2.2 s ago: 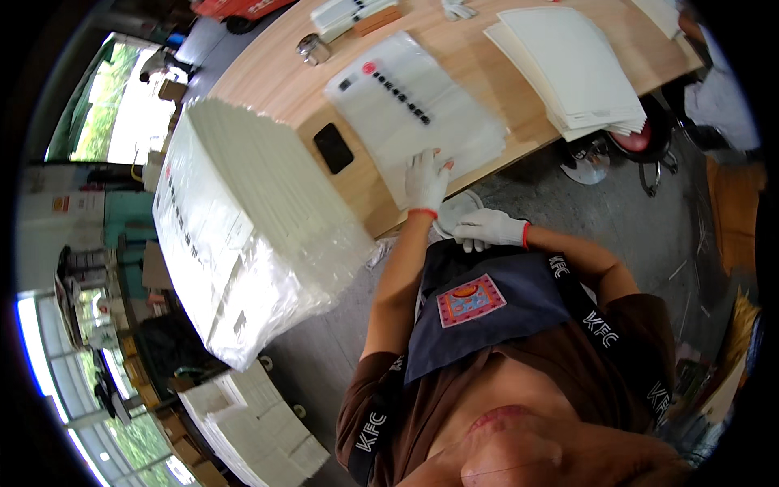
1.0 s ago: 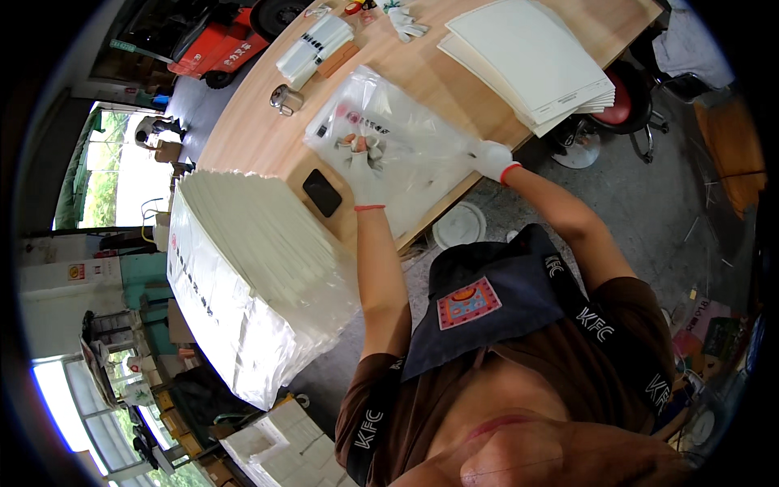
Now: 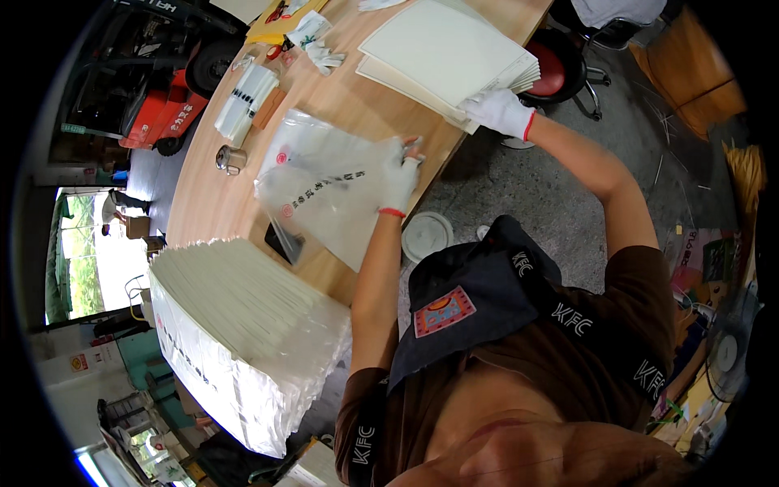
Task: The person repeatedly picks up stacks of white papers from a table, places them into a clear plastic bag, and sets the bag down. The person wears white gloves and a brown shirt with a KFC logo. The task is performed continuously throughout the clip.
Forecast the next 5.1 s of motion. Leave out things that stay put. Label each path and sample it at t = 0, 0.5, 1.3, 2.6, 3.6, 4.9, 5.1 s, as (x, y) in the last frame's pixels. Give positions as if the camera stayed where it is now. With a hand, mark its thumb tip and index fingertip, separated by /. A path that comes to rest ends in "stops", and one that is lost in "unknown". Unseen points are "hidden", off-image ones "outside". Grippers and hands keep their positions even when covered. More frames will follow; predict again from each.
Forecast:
clear printed plastic bag: (335, 189) (323, 200) (323, 246) (376, 222) (278, 261) (208, 365) (208, 365)
stack of white papers: (444, 51) (440, 148) (386, 203) (380, 229) (266, 257) (204, 359) (204, 359)
clear printed plastic bag: hidden (319, 158) (319, 158) (319, 158) (319, 158) (335, 182) (336, 181)
left hand: (415, 143)/(415, 137) (409, 173)/(414, 165) (393, 259)/(362, 223) (400, 305)/(398, 311) (314, 364)/(307, 359) (367, 186)/(364, 194) (302, 183)/(313, 186)
right hand: (475, 112)/(470, 107) (492, 149)/(475, 149) (438, 200)/(436, 188) (473, 224)/(479, 213) (366, 243)/(351, 240) (376, 187)/(384, 194) (379, 183)/(387, 174)

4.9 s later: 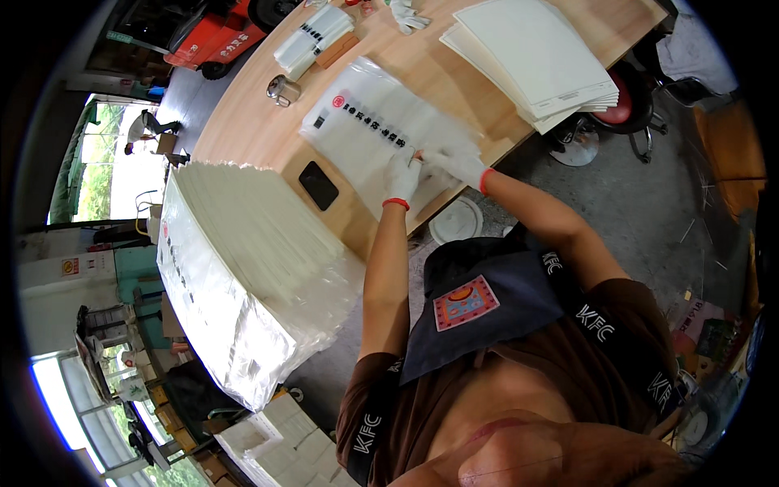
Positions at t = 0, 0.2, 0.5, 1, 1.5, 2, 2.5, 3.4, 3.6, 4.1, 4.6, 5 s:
clear printed plastic bag: (387, 140) (388, 140) (390, 136) (403, 134) (405, 145) (412, 161) (408, 164) (417, 174) (429, 202) (423, 182) (258, 279) (207, 306)
stack of white papers: (536, 57) (536, 57) (536, 57) (541, 55) (531, 109) (519, 128) (487, 169) (432, 193) (427, 200) (416, 172) (244, 265) (200, 295)
left hand: (422, 153)/(416, 160) (361, 130)/(370, 136) (424, 140)/(420, 131) (445, 143)/(447, 142) (486, 128)/(485, 123) (516, 185)/(495, 145) (454, 185)/(453, 162) (415, 245)/(408, 247) (433, 289)/(426, 296) (417, 277)/(417, 283) (263, 386)/(256, 380) (257, 390)/(250, 383)
right hand: (432, 156)/(436, 166) (434, 154)/(443, 148) (417, 152)/(416, 136) (541, 118)/(537, 104) (513, 191)/(510, 170) (522, 153)/(522, 145) (509, 179)/(511, 168) (497, 183)/(501, 177) (524, 236)/(533, 232) (521, 189)/(525, 194) (361, 216)/(357, 220) (240, 279)/(275, 281)

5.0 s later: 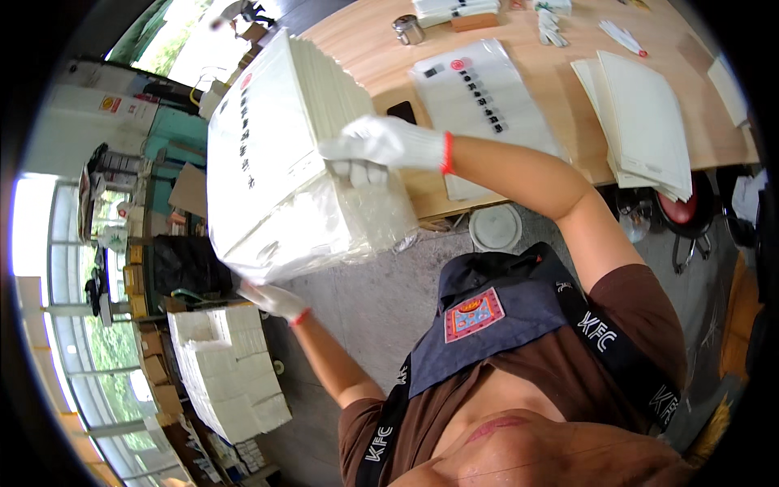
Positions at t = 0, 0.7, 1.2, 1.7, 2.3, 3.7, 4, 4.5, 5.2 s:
clear printed plastic bag: (484, 112) (514, 117) (510, 118) (547, 117) (541, 126) (534, 109) (509, 129) (506, 165) (504, 167)
stack of white papers: (643, 118) (643, 118) (643, 118) (643, 118) (630, 152) (546, 174) (531, 167) (508, 186) (501, 156)
left hand: (249, 281)/(245, 272) (502, 159)/(499, 161) (474, 106)/(473, 102) (548, 167)/(549, 160) (585, 145)/(592, 152) (547, 190)/(562, 178) (539, 184)/(543, 176) (461, 238)/(459, 239) (459, 232)/(459, 240)
right hand: (322, 153)/(349, 174) (527, 191)/(523, 202) (532, 174)/(533, 170) (546, 188)/(547, 182) (589, 203)/(599, 198) (559, 170)/(553, 155) (529, 201)/(531, 183) (565, 227)/(571, 227) (575, 203)/(568, 208)

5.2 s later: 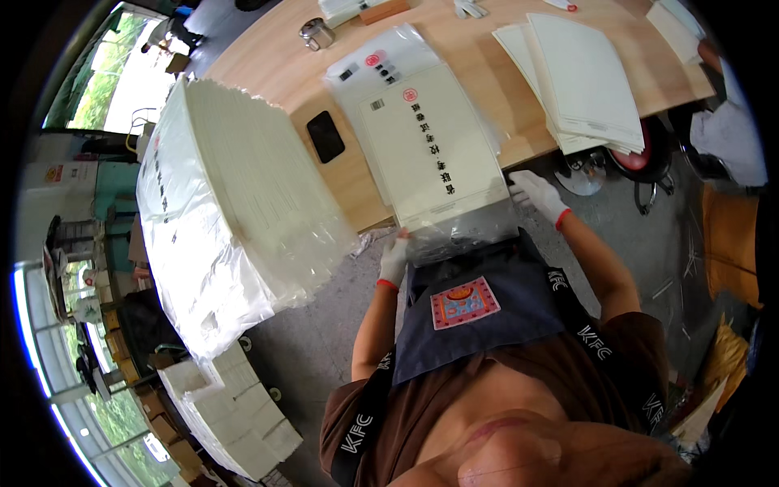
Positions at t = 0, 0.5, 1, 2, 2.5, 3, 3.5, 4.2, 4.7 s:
clear printed plastic bag: (436, 158) (200, 216) (188, 222) stops
stack of white papers: (432, 146) (184, 197) (185, 213) stops
clear printed plastic bag: (383, 58) (383, 58) (383, 58) (420, 112) (430, 111) (447, 130) (445, 145) (421, 125) (417, 123)
stack of white papers: (584, 79) (584, 79) (584, 79) (584, 79) (584, 79) (594, 103) (544, 138) (491, 169) (448, 150)
left hand: (404, 233)/(406, 240) (145, 356)/(135, 346) (362, 249)/(359, 241) (399, 96)/(394, 90) (460, 142)/(462, 134) (521, 125)/(524, 124) (515, 183)/(515, 157) (470, 203)/(480, 182) (464, 172)/(470, 154)
right hand: (520, 178)/(513, 184) (282, 173)/(299, 181) (389, 225)/(395, 241) (457, 139)/(461, 146) (495, 156)/(492, 149) (555, 152)/(556, 146) (534, 165)/(540, 156) (505, 169)/(509, 163) (469, 193)/(464, 170)

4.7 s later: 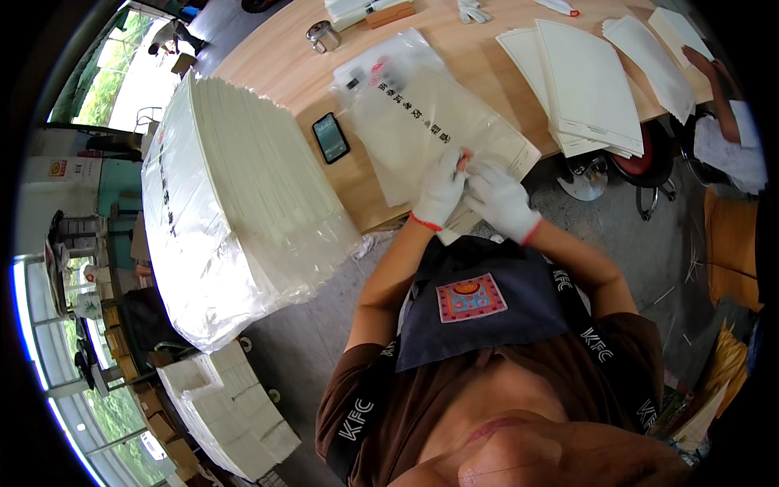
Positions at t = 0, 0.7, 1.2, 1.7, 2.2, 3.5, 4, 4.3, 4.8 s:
clear printed plastic bag: (420, 124) (440, 176) (438, 153) (177, 229) (185, 217) stops
stack of white papers: (450, 152) (440, 172) (435, 141) (162, 203) (182, 208) stops
clear printed plastic bag: (389, 55) (389, 55) (389, 55) (389, 55) (389, 55) (433, 104) (429, 115) (445, 106) (440, 114)
stack of white papers: (589, 85) (589, 85) (589, 85) (589, 85) (589, 85) (589, 85) (591, 87) (590, 89) (528, 144)
left hand: (467, 174)/(472, 156) (413, 256)/(407, 261) (420, 211)/(418, 212) (134, 342)/(128, 327) (388, 238)/(384, 229) (473, 127)/(478, 118) (453, 138)/(457, 133) (518, 134)/(520, 132) (502, 157)/(504, 126)
right hand: (471, 195)/(466, 172) (519, 231)/(527, 226) (505, 175)/(498, 181) (233, 187)/(259, 194) (399, 246)/(406, 259) (446, 130)/(443, 122) (562, 131)/(563, 118) (562, 128)/(561, 119) (560, 164)/(548, 149)

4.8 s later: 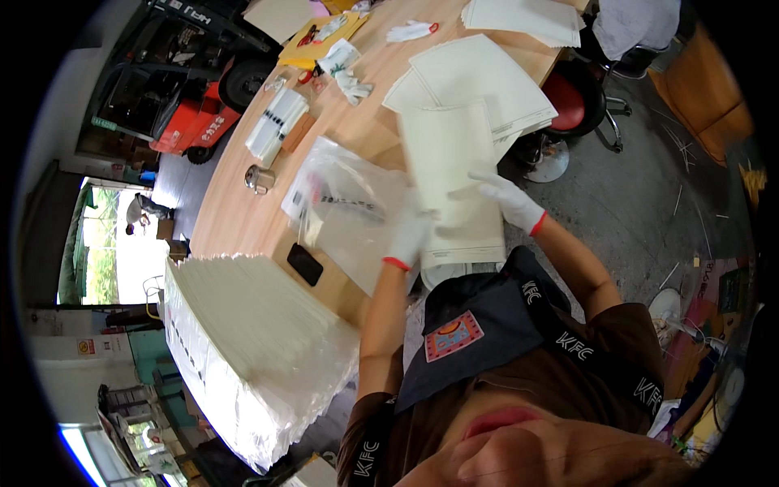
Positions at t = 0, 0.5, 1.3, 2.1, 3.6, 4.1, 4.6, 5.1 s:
clear printed plastic bag: (355, 217) (312, 245) (339, 240) (381, 243) (210, 373) stops
stack of white papers: (453, 183) (392, 215) (385, 246) (378, 236) (207, 367) stops
clear printed plastic bag: hidden hidden (305, 187) (305, 187) (365, 212) (360, 210) (372, 219) (357, 207)
left hand: (435, 211)/(423, 184) (283, 235)/(288, 208) (410, 246)/(404, 234) (404, 326)/(399, 325) (425, 243)/(417, 235) (360, 213)/(361, 209) (378, 204)/(375, 194) (402, 189)/(404, 182)
right hand: (481, 186)/(469, 176) (469, 216)/(465, 202) (422, 254)/(411, 238) (480, 257)/(493, 250) (449, 272)/(455, 278) (413, 217)/(417, 210) (379, 219)/(369, 216) (482, 145)/(469, 127)

